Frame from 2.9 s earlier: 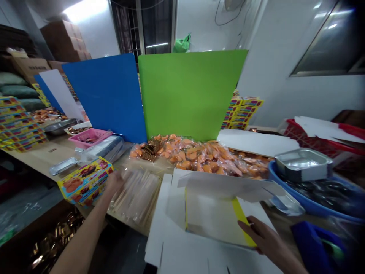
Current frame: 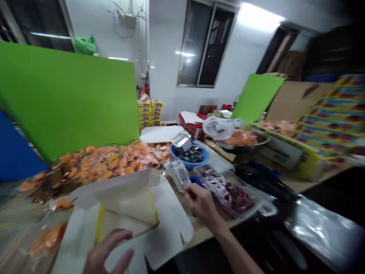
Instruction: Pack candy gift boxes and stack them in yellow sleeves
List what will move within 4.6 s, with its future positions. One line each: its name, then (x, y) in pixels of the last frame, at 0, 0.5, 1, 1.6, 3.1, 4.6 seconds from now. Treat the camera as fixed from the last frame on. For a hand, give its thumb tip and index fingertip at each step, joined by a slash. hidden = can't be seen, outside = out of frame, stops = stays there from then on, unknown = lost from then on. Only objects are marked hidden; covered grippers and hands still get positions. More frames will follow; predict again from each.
foil tray: (181, 177) (187, 188) (201, 197) (206, 202) (186, 188) (184, 191)
red and white sachet: hidden hidden hidden (225, 177) (186, 189) (180, 191)
left hand: (126, 245)/(128, 228) (185, 186)/(185, 188) (198, 197)/(194, 196) (201, 204)/(199, 199) (184, 197)/(182, 187) (179, 199)/(178, 189)
right hand: (188, 192)/(186, 196) (200, 197)/(198, 200) (231, 190)/(229, 189) (226, 182)/(224, 179) (190, 168)/(190, 170) (200, 158)/(195, 155)

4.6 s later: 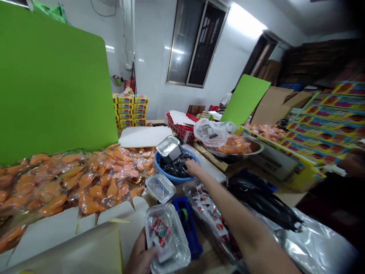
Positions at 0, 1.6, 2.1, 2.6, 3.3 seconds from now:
foil tray: (167, 237) outside (91, 273) outside outside
red and white sachet: (161, 232) outside outside hidden hidden
small black candy packet: (184, 165) outside outside hidden hidden
right hand: (189, 170)/(183, 165) outside outside outside outside

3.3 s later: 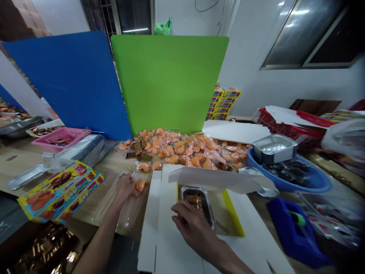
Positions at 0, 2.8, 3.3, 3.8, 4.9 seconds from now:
foil tray: (197, 207) (188, 201) (188, 201) (188, 201) hidden
wrapped orange drumstick candy: hidden (252, 148) (254, 216) hidden hidden
small wrapped orange candy: hidden (261, 164) (286, 240) hidden (265, 207)
right hand: (177, 216)/(170, 214) (258, 152)/(253, 151) (269, 221)/(259, 215) unknown

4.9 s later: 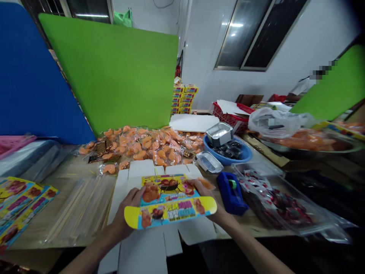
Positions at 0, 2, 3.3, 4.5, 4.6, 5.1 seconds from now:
yellow printed candy box: (169, 199) (163, 186) (165, 188) (171, 183) (171, 180) (166, 178)
strip of clear tape: hidden hidden hidden (237, 190) (241, 194) (247, 209)
left hand: (144, 210)/(146, 188) (150, 187)/(147, 176) (138, 187)/(144, 179) (162, 185)/(173, 183) (161, 182)/(172, 179) (160, 182)/(170, 179)
right hand: (190, 198)/(184, 185) (195, 171)/(191, 166) (189, 189)/(180, 173) (241, 194)/(237, 195) (244, 197)/(239, 198) (242, 208)/(241, 210)

